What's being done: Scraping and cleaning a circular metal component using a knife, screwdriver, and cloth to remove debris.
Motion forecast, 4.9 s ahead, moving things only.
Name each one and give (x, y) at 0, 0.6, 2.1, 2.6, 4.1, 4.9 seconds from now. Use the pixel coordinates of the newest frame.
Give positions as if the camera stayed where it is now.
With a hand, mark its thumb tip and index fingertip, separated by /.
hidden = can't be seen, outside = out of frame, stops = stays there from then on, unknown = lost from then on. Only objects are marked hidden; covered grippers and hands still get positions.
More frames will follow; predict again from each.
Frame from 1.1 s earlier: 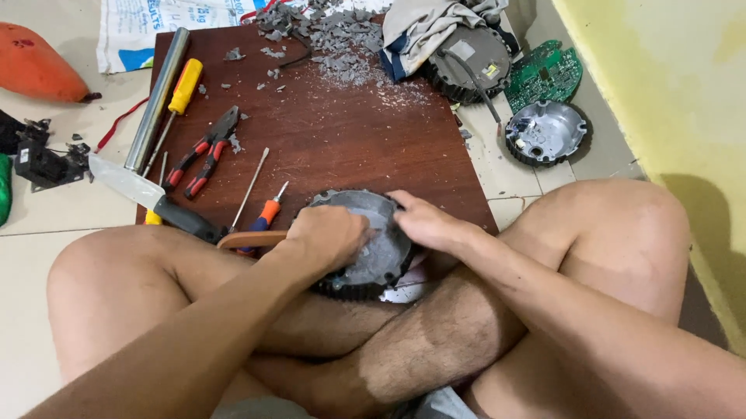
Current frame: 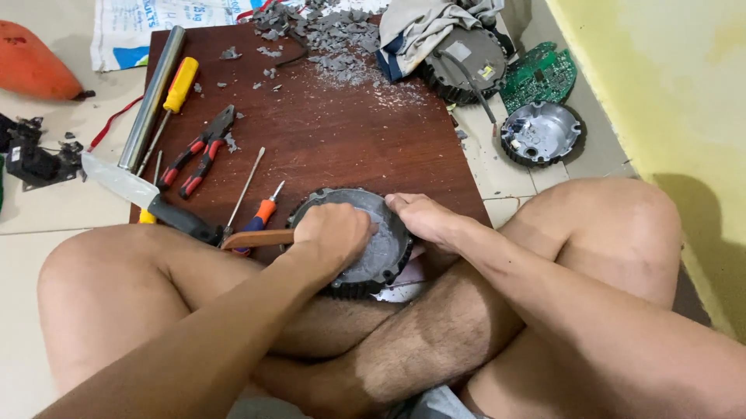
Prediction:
round finned metal housing: (359, 243) (360, 240) (361, 242) (370, 234) (374, 229) (382, 217)
small knife with wooden handle: (276, 237) (277, 243) (263, 239) (260, 277) (256, 282) (321, 226)
orange and blue screwdriver: (263, 215) (263, 215) (263, 215) (263, 215) (263, 215) (273, 198)
left hand: (358, 226)/(351, 235) (362, 226)/(344, 230) (332, 220)/(332, 233) (350, 220)/(344, 228) (351, 235)/(341, 236) (282, 204)/(269, 217)
right hand: (390, 196)/(385, 202) (392, 194)/(390, 198) (392, 200)/(388, 206) (393, 187)/(391, 184) (406, 189)/(406, 187) (426, 164)/(441, 187)

